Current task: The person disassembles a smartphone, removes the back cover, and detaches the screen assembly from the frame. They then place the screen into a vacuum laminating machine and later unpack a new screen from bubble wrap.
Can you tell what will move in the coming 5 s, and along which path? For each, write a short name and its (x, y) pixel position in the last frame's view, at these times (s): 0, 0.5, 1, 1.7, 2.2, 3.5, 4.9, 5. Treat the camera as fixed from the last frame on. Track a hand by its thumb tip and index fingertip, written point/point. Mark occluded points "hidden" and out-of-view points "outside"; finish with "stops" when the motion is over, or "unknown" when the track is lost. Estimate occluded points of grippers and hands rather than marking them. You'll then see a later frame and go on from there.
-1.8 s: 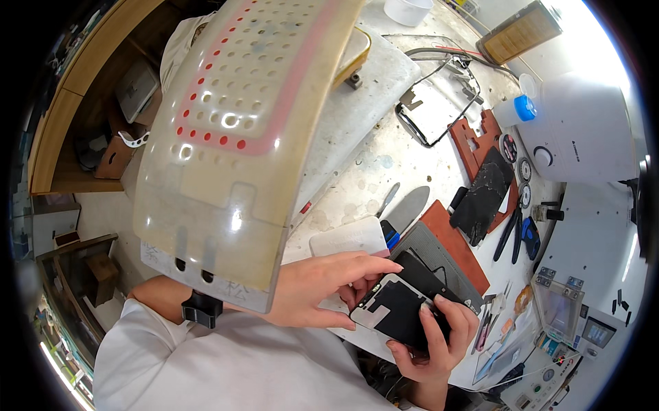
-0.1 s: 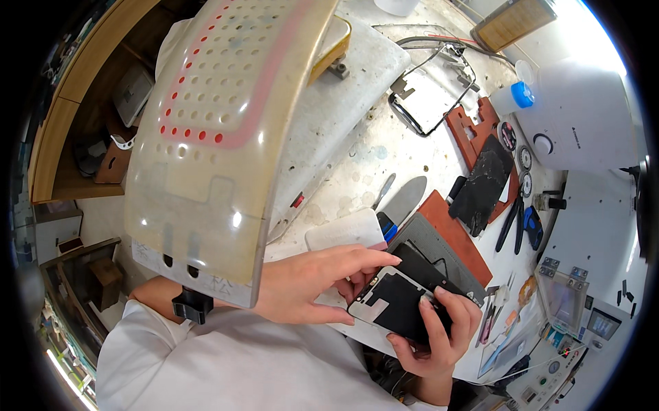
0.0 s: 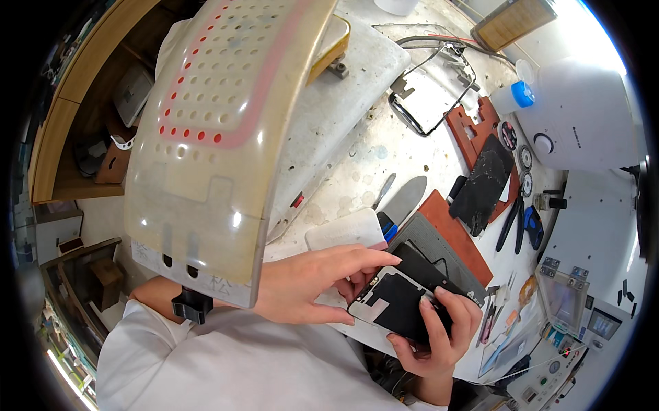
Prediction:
phone screen assembly with black and silver back: (397, 305) (399, 304) (396, 302) (396, 302) (396, 304) (400, 305) (406, 338) (409, 340)
right hand: (391, 332)/(422, 302) (392, 331)/(423, 301) (393, 330)/(422, 301) (393, 331)/(421, 301) (392, 333)/(418, 304) (393, 328)/(424, 304) (396, 351)/(436, 344) (397, 353)/(439, 345)

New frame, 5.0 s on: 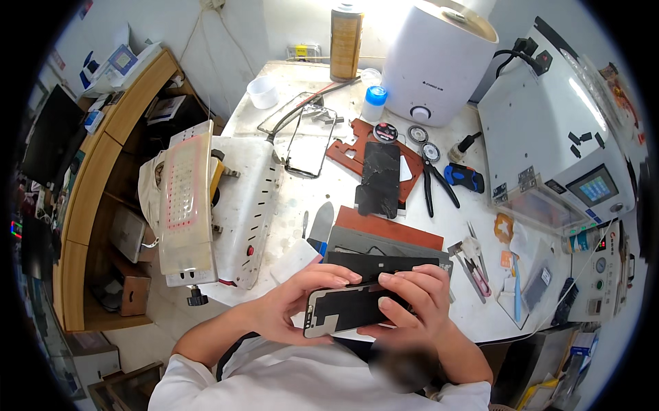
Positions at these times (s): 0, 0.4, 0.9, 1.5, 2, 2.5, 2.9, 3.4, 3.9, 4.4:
phone screen assembly with black and silver back: (354, 308) (347, 311) (340, 314) (340, 307) (345, 301) (346, 302) (348, 303) (347, 305) (347, 305) (341, 302)
left hand: (330, 342)/(347, 285) (323, 348)/(339, 286) (315, 354)/(323, 285) (317, 351)/(325, 273) (321, 347)/(331, 263) (322, 349)/(332, 265) (321, 349)/(332, 270) (321, 353)/(328, 273) (319, 356)/(327, 272) (310, 347)/(316, 267)
right hand: (362, 326)/(377, 301) (359, 335)/(379, 307) (366, 343)/(384, 313) (368, 339)/(406, 289) (375, 332)/(416, 287) (378, 332)/(415, 288) (378, 332)/(419, 289) (380, 334)/(427, 281) (383, 332)/(427, 286) (378, 333)/(417, 284)

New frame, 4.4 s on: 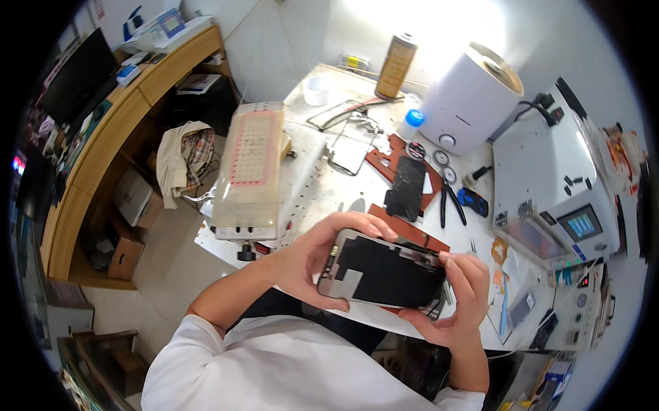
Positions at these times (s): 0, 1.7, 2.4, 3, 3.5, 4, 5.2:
phone screen assembly with black and silver back: (383, 272) (370, 305) (366, 311) (371, 304) (371, 306) (371, 307) (373, 293)
left hand: (347, 313)/(378, 235) (327, 341)/(351, 267) (321, 345)/(344, 275) (326, 344)/(352, 268) (326, 343)/(354, 274) (326, 342)/(354, 276) (322, 336)/(352, 240)
right hand: (401, 309)/(445, 263) (397, 330)/(436, 299) (385, 338)/(441, 300) (395, 332)/(439, 296) (395, 334)/(438, 299) (393, 336)/(438, 303) (401, 331)/(444, 281)

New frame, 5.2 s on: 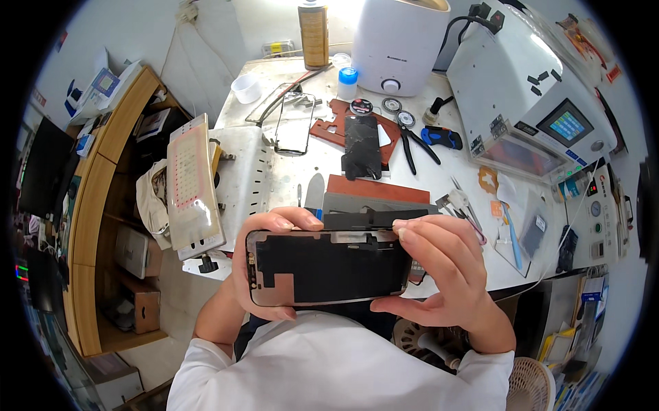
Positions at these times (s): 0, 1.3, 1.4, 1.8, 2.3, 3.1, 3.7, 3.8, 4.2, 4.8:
phone screen assembly with black and silver back: (327, 268) (332, 270) (332, 270) (332, 270) (333, 267) (334, 267) (334, 278) stops
left hand: (296, 325)/(284, 221) (286, 325)/(273, 221) (287, 326)/(273, 220) (284, 322)/(269, 215) (286, 324)/(274, 216) (296, 321)/(290, 216) (299, 325)/(285, 238) (301, 325)/(285, 243) (303, 325)/(283, 257) (298, 323)/(286, 243)
right hand: (382, 300)/(402, 234) (386, 309)/(404, 240) (386, 311)/(404, 241) (382, 313)/(398, 242) (382, 311)/(400, 241) (382, 305)/(405, 239) (382, 307)/(413, 256) (381, 308)/(416, 261) (376, 316)/(454, 278) (378, 330)/(439, 261)

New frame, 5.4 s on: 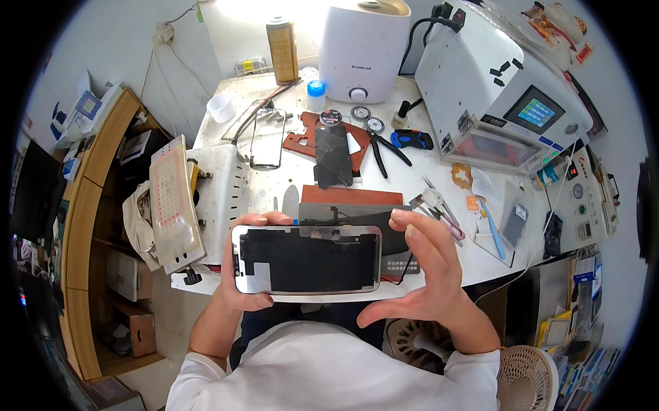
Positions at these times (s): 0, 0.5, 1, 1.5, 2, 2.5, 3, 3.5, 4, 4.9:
phone screen assembly with black and silver back: (307, 260) (317, 251) (325, 252) (319, 292) (317, 305) (340, 265) (278, 278) (280, 281) (279, 279) (294, 277)
left hand: (273, 307)/(262, 216) (298, 302)/(274, 221) (315, 298)/(288, 236) (269, 318)/(300, 240) (263, 325)/(306, 229) (295, 305)/(345, 237) (255, 306)/(286, 227) (250, 324)/(289, 234) (258, 311)/(290, 232) (322, 292)/(265, 272)
right hand: (362, 324)/(395, 231) (366, 277)/(350, 231) (344, 248)/(334, 232) (386, 257)/(309, 294) (380, 304)/(307, 306) (411, 269)/(326, 275) (364, 279)/(340, 267) (343, 268)/(329, 261) (336, 279)/(329, 255) (336, 269)/(303, 261)

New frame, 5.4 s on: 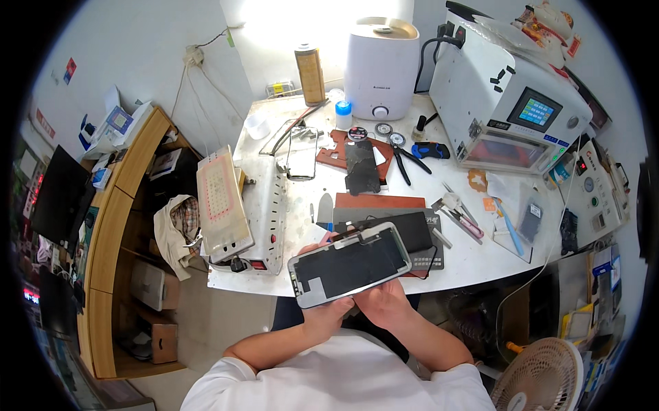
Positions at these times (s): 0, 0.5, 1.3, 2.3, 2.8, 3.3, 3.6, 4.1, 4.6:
phone screen assembly with black and silver back: (349, 265) (373, 273) (368, 276) (356, 270) (348, 248) (346, 247) (344, 244) (346, 245) (349, 247)
left hand: (354, 302)/(312, 246) (374, 314)/(341, 257) (320, 276)/(349, 237) (322, 270)/(331, 244) (325, 259)/(330, 237) (332, 254)/(335, 235) (336, 256)/(337, 235) stops
right hand: (375, 293)/(353, 243) (391, 303)/(353, 238) (407, 246)/(341, 275) (395, 242)/(336, 268) (385, 245)/(374, 239) (359, 240)/(361, 228) (341, 250)/(343, 246) (344, 246)/(347, 245) unknown

